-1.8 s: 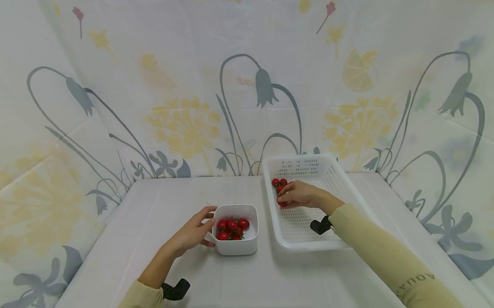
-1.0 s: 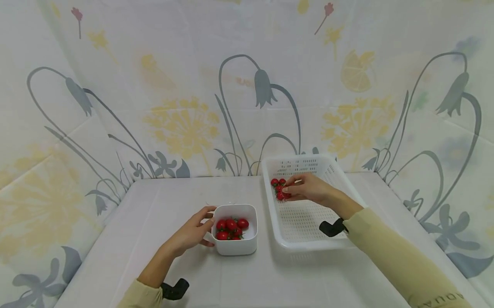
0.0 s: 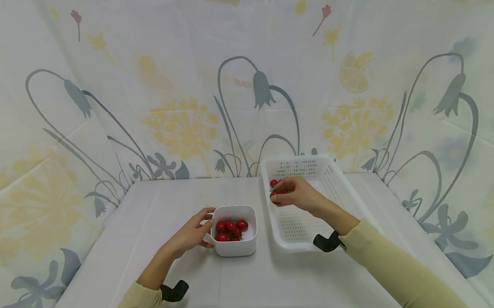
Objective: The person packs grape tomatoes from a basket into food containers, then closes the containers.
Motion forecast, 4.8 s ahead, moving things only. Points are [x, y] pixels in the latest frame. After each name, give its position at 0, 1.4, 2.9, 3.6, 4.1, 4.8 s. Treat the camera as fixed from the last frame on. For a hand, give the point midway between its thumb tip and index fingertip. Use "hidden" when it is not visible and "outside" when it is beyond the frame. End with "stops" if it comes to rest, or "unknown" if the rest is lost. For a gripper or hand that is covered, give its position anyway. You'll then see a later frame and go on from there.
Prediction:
red grape tomato: [275, 196] [238, 221] hidden [250, 233] stops
right hand: [274, 196] [237, 219] [231, 220] [247, 208] [262, 200] [280, 191]

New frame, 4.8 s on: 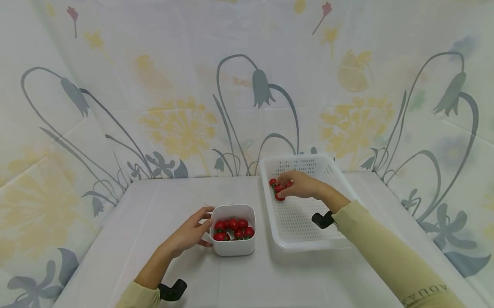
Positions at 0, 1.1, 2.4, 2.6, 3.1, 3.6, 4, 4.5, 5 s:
red grape tomato: [280, 197] [280, 197] [278, 201] [278, 201] [278, 198] [278, 195] [276, 194] [267, 194] [256, 197]
right hand: [279, 190] [284, 197] [279, 201] [279, 201] [279, 198] [280, 195] [278, 194] [269, 194] [258, 198]

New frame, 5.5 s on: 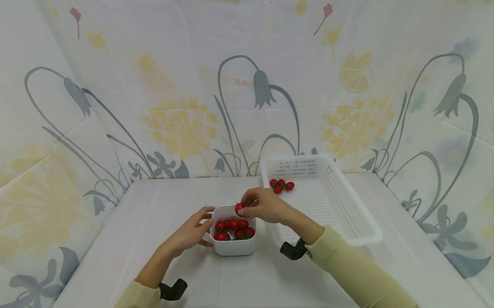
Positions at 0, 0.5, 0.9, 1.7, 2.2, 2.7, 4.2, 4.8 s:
red grape tomato: [240, 209] [231, 221] [228, 226] [231, 230] stops
right hand: [242, 210] [232, 222] [230, 228] [232, 227] [256, 195] [280, 179] [288, 187] [281, 188]

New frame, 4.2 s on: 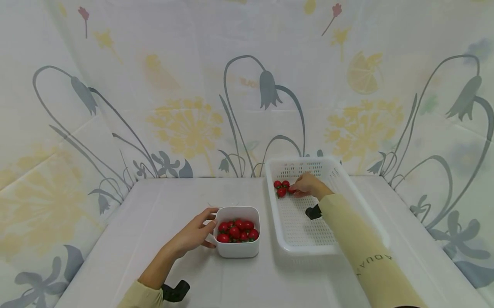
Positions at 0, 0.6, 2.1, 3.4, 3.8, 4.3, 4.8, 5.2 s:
red grape tomato: [292, 190] [292, 193] [288, 186] [274, 195] [265, 204] [249, 215] [235, 220] [229, 224]
right hand: [293, 189] [286, 189] [288, 184] [276, 194] [266, 203] [250, 213] [236, 219] [229, 224]

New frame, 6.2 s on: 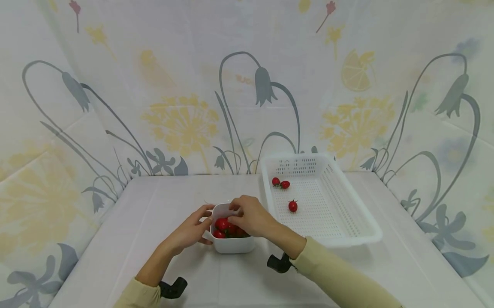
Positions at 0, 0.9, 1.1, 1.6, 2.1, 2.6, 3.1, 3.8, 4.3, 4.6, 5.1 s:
red grape tomato: [293, 206] [293, 206] [293, 206] [293, 206] [293, 206] [292, 208] [284, 202] [280, 195] [275, 196] [269, 198] [257, 203]
right hand: [231, 215] [282, 190] [288, 188] [297, 195] [295, 203] [291, 206] [284, 200] [281, 193] [275, 193] [271, 195] [259, 200]

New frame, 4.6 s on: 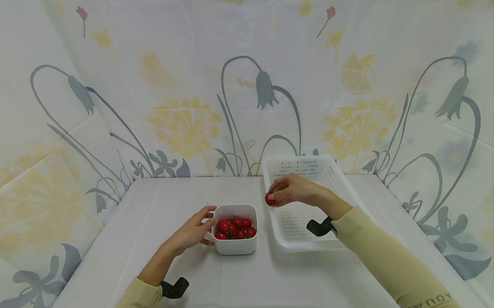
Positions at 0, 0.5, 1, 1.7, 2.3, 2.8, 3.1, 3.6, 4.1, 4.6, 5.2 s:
red grape tomato: [270, 198] [258, 204] [249, 207] [232, 215] stops
right hand: [272, 196] [260, 201] [249, 204] [232, 213] [231, 215] [233, 215] [238, 213] [265, 195] [289, 179] [289, 186] [288, 194]

